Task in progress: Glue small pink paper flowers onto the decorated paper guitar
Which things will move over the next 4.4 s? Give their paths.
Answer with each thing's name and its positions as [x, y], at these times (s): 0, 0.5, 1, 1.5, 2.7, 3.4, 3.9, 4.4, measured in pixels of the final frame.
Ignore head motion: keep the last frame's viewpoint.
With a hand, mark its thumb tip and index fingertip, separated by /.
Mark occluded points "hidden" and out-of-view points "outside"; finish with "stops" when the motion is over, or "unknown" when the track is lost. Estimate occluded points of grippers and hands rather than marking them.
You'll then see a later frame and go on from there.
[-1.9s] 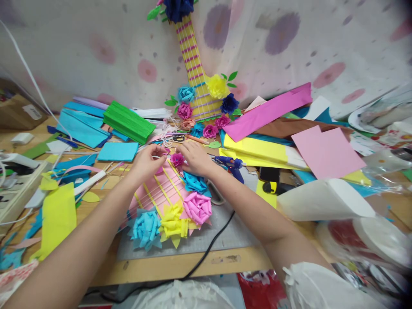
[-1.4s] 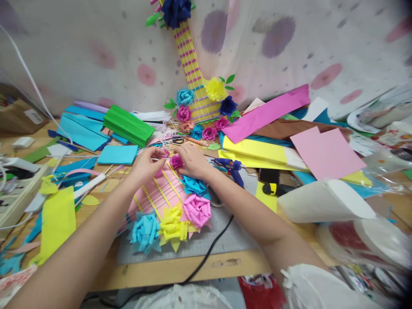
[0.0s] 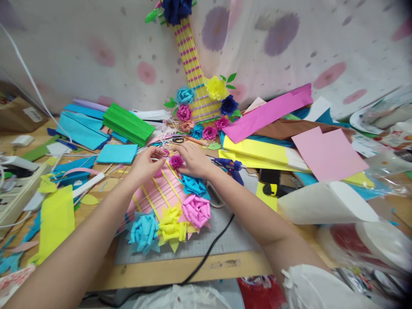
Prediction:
small pink paper petal: hidden hidden [156, 173] [156, 173] [154, 172] [155, 171] [155, 158] [183, 158]
left hand: [167, 158]/[165, 155] [166, 158]/[163, 155] [149, 165]/[147, 163] [156, 171]/[151, 173] [151, 167]/[149, 169] [155, 168]/[153, 171] [155, 158]/[152, 159] [181, 156]/[180, 159]
right hand: [176, 167]/[172, 151] [178, 167]/[176, 150] [202, 166]/[204, 171] [207, 170]/[211, 178] [205, 175]/[207, 180] [205, 176]/[205, 177] [221, 183]/[222, 188] [221, 171]/[225, 172]

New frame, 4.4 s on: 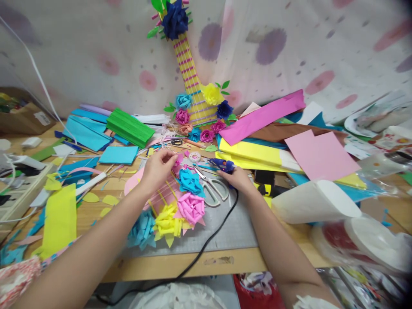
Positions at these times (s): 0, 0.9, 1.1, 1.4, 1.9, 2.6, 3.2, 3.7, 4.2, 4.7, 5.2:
blue hot glue gun: [224, 166] [209, 167] [210, 167] [209, 167] [210, 166] [222, 161] stops
small pink paper petal: [180, 158] [181, 160] [181, 159] [183, 161] [183, 161] [181, 161] [162, 157] [158, 159] [159, 158] [162, 160] [163, 161]
left hand: [178, 156]/[177, 159] [179, 158]/[178, 162] [179, 159]/[178, 162] [180, 160]/[180, 163] [181, 161]/[180, 163] [178, 160]/[177, 162] [161, 157]/[159, 156] [158, 160]/[152, 156] [158, 160]/[154, 155] [160, 161]/[159, 158] [167, 166]/[162, 160]
right hand: [217, 172]/[221, 173] [202, 174]/[201, 172] [203, 174]/[201, 171] [202, 173]/[201, 171] [203, 172]/[201, 169] [213, 164]/[214, 165] [219, 161]/[230, 150] [174, 167]/[160, 151] [170, 165]/[160, 154] [173, 163]/[167, 161] [175, 163]/[170, 164]

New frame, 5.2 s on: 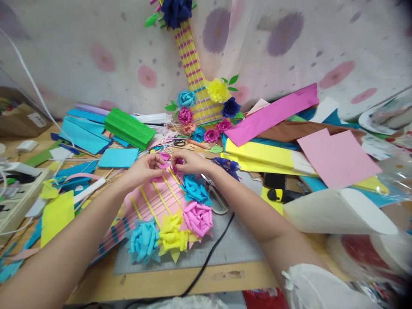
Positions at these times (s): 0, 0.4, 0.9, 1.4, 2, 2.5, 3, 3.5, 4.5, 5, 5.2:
left hand: [170, 172]/[165, 165] [168, 166]/[163, 164] [170, 165]/[165, 164] [172, 166]/[169, 166] [174, 165]/[170, 165] [176, 165]/[171, 166] [175, 167]/[171, 167] [177, 169]/[173, 169] [170, 166]/[169, 166] stops

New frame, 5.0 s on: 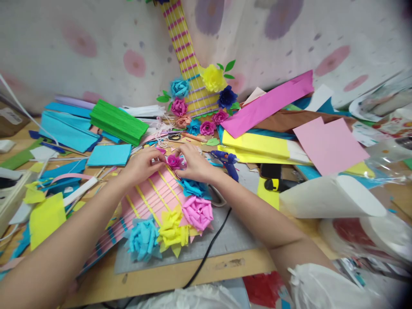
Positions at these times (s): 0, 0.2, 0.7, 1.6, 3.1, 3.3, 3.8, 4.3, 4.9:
left hand: [164, 162]/[164, 163] [163, 161]/[164, 162] [165, 162]/[165, 162] [165, 163]/[165, 163] [167, 165]/[167, 162] [167, 165]/[170, 161] [164, 165]/[169, 158] [174, 168]/[171, 157] [176, 160]/[173, 150]
right hand: [175, 169]/[174, 158] [175, 165]/[171, 157] [174, 167]/[172, 171] [173, 164]/[171, 167] [172, 164]/[174, 166] [172, 163]/[172, 164] [172, 165]/[175, 166] [181, 160]/[178, 161] [182, 166]/[177, 166]

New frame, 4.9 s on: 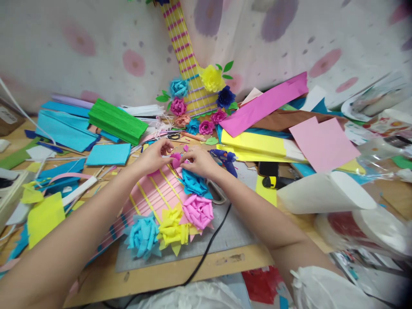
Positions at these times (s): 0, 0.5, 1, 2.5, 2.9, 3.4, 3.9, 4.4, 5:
left hand: [176, 158]/[173, 149] [178, 158]/[173, 150] [176, 164]/[173, 152] [170, 161]/[169, 159] [171, 162]/[171, 162] [168, 161]/[169, 162] [155, 158]/[160, 155] [147, 159]/[152, 155] [143, 161]/[146, 156]
right hand: [182, 164]/[177, 164] [182, 165]/[180, 168] [181, 166]/[180, 167] [186, 166]/[179, 169] [186, 166]/[179, 168] [186, 165]/[180, 167] [187, 163]/[179, 164] [195, 158]/[194, 162] [190, 161]/[184, 159]

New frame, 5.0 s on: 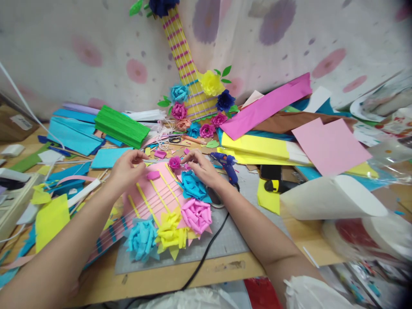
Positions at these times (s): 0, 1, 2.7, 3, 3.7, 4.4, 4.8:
blue hot glue gun: [225, 160] [225, 160] hidden hidden [228, 143] [220, 148] [219, 149]
left hand: [144, 164]/[146, 159] [157, 175]/[149, 175] [152, 170]/[148, 172] [153, 170]/[148, 172] [151, 168]/[146, 168] [156, 170]/[146, 166] [157, 171]/[149, 170]
right hand: [189, 164]/[184, 162] [205, 150]/[214, 163] unknown

